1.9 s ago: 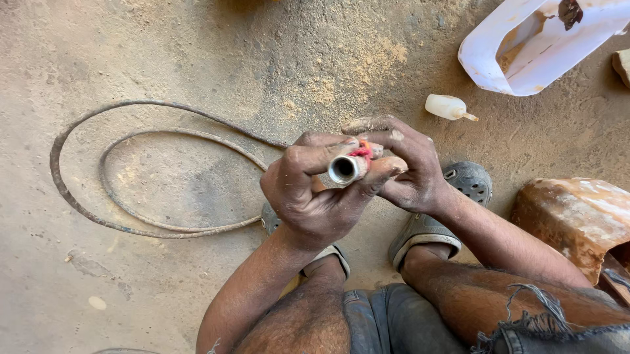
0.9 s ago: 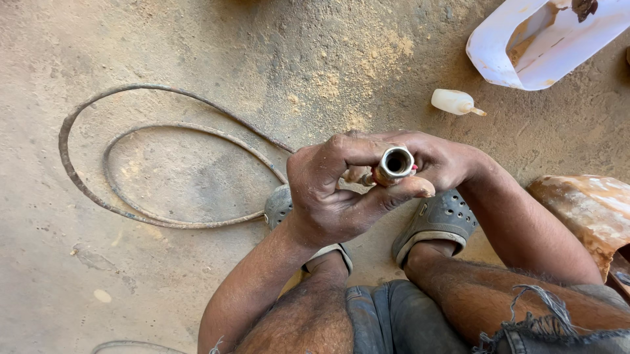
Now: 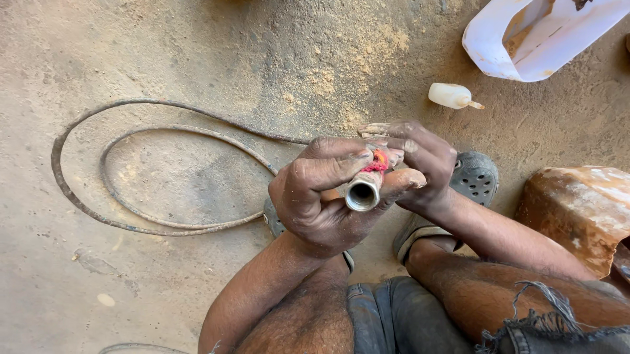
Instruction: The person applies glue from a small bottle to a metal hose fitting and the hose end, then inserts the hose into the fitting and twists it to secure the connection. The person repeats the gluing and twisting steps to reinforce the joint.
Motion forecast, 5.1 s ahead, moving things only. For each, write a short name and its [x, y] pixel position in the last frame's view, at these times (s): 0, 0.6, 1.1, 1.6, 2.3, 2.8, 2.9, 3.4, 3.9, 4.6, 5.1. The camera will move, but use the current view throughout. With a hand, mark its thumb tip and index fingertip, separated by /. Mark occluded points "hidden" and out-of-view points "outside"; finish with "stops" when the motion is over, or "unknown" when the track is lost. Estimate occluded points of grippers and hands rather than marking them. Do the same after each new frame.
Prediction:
hose with metal fitting and red wrap: [365, 190] [375, 190] [322, 180] [276, 161] [321, 126] [305, 180] [334, 158] [354, 118] [357, 99] [355, 91] [352, 108]
small white glue bottle: [452, 95] [452, 95] [452, 95] [452, 95] [452, 164] [479, 150] [476, 143] [470, 119] [469, 117] [483, 104] [464, 110]
left hand: [411, 188]/[353, 160] [417, 200]/[365, 167] [374, 181]/[332, 157] [342, 170]/[293, 141] [361, 159]/[327, 124] [339, 185]/[311, 151] [359, 162]/[339, 129] [383, 131]/[361, 104] [385, 115]/[358, 92] [381, 111]/[355, 86] [368, 134]/[356, 98]
right hand: [366, 165]/[378, 141] [387, 197]/[369, 153] [386, 166]/[390, 161] [446, 128]/[486, 97] [456, 182]/[464, 149] [474, 170]/[493, 132] [470, 160]/[493, 120] [468, 136]/[497, 106] [468, 131]/[505, 104] [488, 123]/[525, 90] [471, 126]/[501, 87]

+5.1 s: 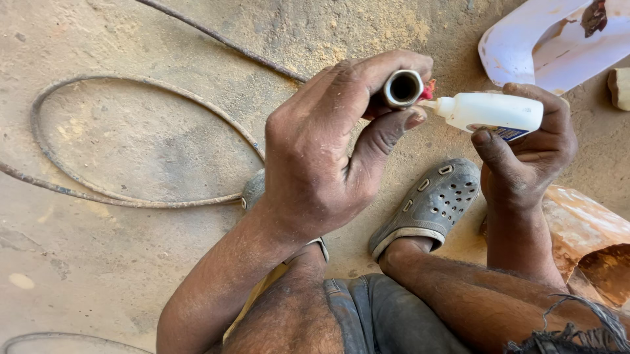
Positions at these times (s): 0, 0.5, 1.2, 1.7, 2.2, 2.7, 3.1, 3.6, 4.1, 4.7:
hose with metal fitting and red wrap: [404, 88] [420, 99] [451, 101] [455, 99] [400, 126] [353, 245] [376, 254] [376, 207] [379, 203] [328, 76]
small white glue bottle: [490, 114] [496, 138] [470, 162] [454, 175] [500, 132] [436, 105] [435, 94] stops
left hand: [414, 122]/[414, 77] [444, 123]/[419, 87] [470, 120]/[436, 101] [467, 121]/[438, 102] [405, 146]/[405, 103] [374, 223]/[370, 219] [386, 243]/[387, 239] [399, 209]/[391, 181] [401, 206]/[387, 179] [369, 102]/[333, 71]
right hand: [480, 132]/[512, 98] [482, 151]/[520, 124] [445, 157]/[495, 153] [432, 170]/[479, 170] [497, 151]/[512, 124] [418, 113]/[449, 78] [420, 93]/[440, 67] [572, 49]/[573, 44] [506, 56]/[502, 41] [484, 61]/[473, 61]

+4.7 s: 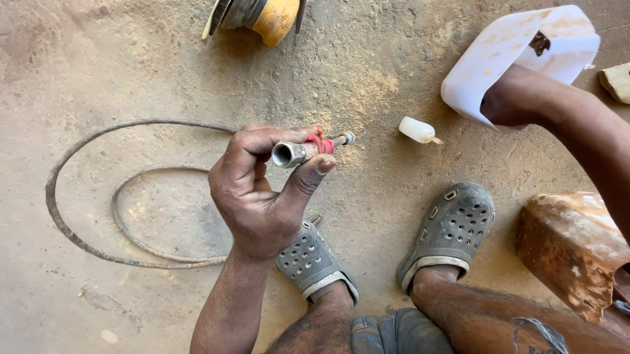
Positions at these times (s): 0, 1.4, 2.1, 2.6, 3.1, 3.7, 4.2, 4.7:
hose with metal fitting and red wrap: [293, 153] [342, 124] [331, 115] [353, 147] [351, 202] [305, 244] [311, 229] [318, 226]
cut-open white plastic jug: [517, 59] [509, 78] [509, 78] [509, 78] [509, 78] [520, 67] [527, 60] [517, 70]
left hand: [328, 166]/[298, 148] [372, 140]/[344, 130] [356, 140]/[333, 118] [368, 175]/[351, 142] [365, 213]/[359, 170] [325, 239]/[322, 215] [327, 232]/[324, 202] [331, 232]/[322, 198]
right hand: [459, 93]/[451, 93] [384, 133]/[393, 129] [427, 108]/[433, 88] [409, 118]/[401, 112] [448, 109]/[448, 94] [473, 75]/[492, 60] [477, 93]/[479, 77] [515, 106]/[523, 93]

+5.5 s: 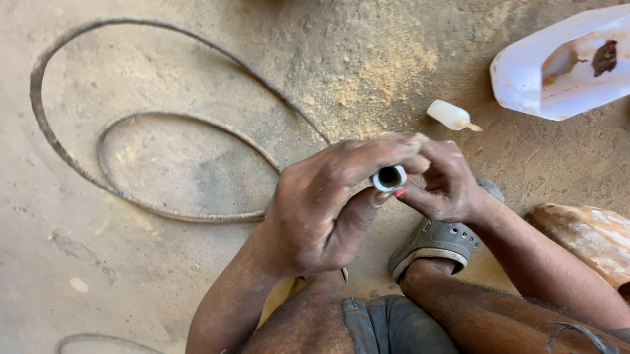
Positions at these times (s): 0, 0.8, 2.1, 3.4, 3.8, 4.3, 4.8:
hose with metal fitting and red wrap: [390, 178] [467, 128] [316, 154] [336, 193] [348, 188] [363, 205] [376, 213]
left hand: [394, 194]/[399, 157] [403, 167]/[416, 129] [332, 171]/[325, 122] [373, 204]/[338, 165] [382, 207]/[350, 164] [395, 218]/[356, 178] [402, 220]/[363, 189]
right hand: [389, 186]/[382, 149] [410, 191]/[419, 130] [374, 224]/[410, 151] [372, 168]/[365, 146] [388, 170]/[373, 155] [379, 173]/[374, 142] [375, 171]/[369, 144]

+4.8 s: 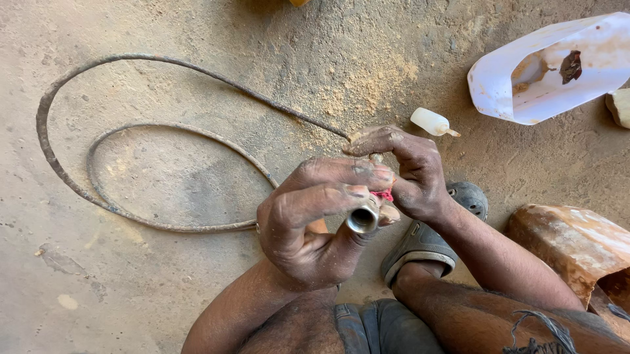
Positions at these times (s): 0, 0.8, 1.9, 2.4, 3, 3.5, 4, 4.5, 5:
hose with metal fitting and red wrap: [363, 216] [264, 173] [228, 191] [140, 263] [140, 238] [185, 204] [241, 186] [250, 187] [259, 186]
cut-open white plastic jug: [549, 68] [549, 68] [517, 73] [507, 85] [501, 82] [520, 70] stops
left hand: [385, 221]/[347, 192] [300, 177]/[250, 155] [238, 207]/[235, 172] [154, 269]/[172, 261] [163, 234]/[175, 228] [197, 211]/[206, 187] [253, 196]/[257, 167] [258, 200]/[265, 175] [272, 198]/[280, 174]
right hand: [362, 177]/[356, 151] [459, 151]/[454, 163] [493, 79]/[527, 60] [472, 108]/[491, 94] [469, 107]/[479, 94] [459, 136]/[458, 123] [333, 202]/[331, 185] [349, 185]/[343, 184] [329, 216]/[331, 193]

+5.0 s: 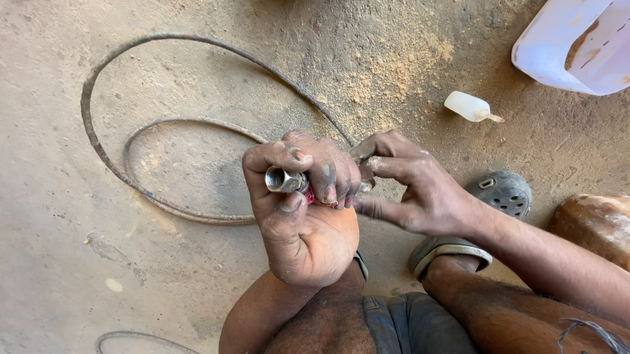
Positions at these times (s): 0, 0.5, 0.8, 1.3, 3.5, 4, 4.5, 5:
hose with metal fitting and red wrap: [285, 180] [312, 194] [302, 197] [267, 188] [394, 225] [259, 186] [326, 185] [342, 158]
small white glue bottle: [469, 107] [469, 107] [469, 107] [469, 107] [469, 107] [469, 107] [470, 103] [540, 168]
left hand: [300, 194]/[307, 170] [324, 203]/[343, 195] [315, 205]/[331, 198] [288, 196]/[282, 167] [279, 229]/[319, 221] [278, 203]/[233, 156] [359, 199]/[328, 159] [379, 170]/[338, 134]
right hand: [356, 209]/[358, 185] [387, 220]/[348, 198] [372, 212]/[354, 189] [349, 191]/[356, 167] [419, 258]/[386, 232] [474, 185]/[480, 179] [454, 95]/[468, 67] [521, 185]/[546, 156]

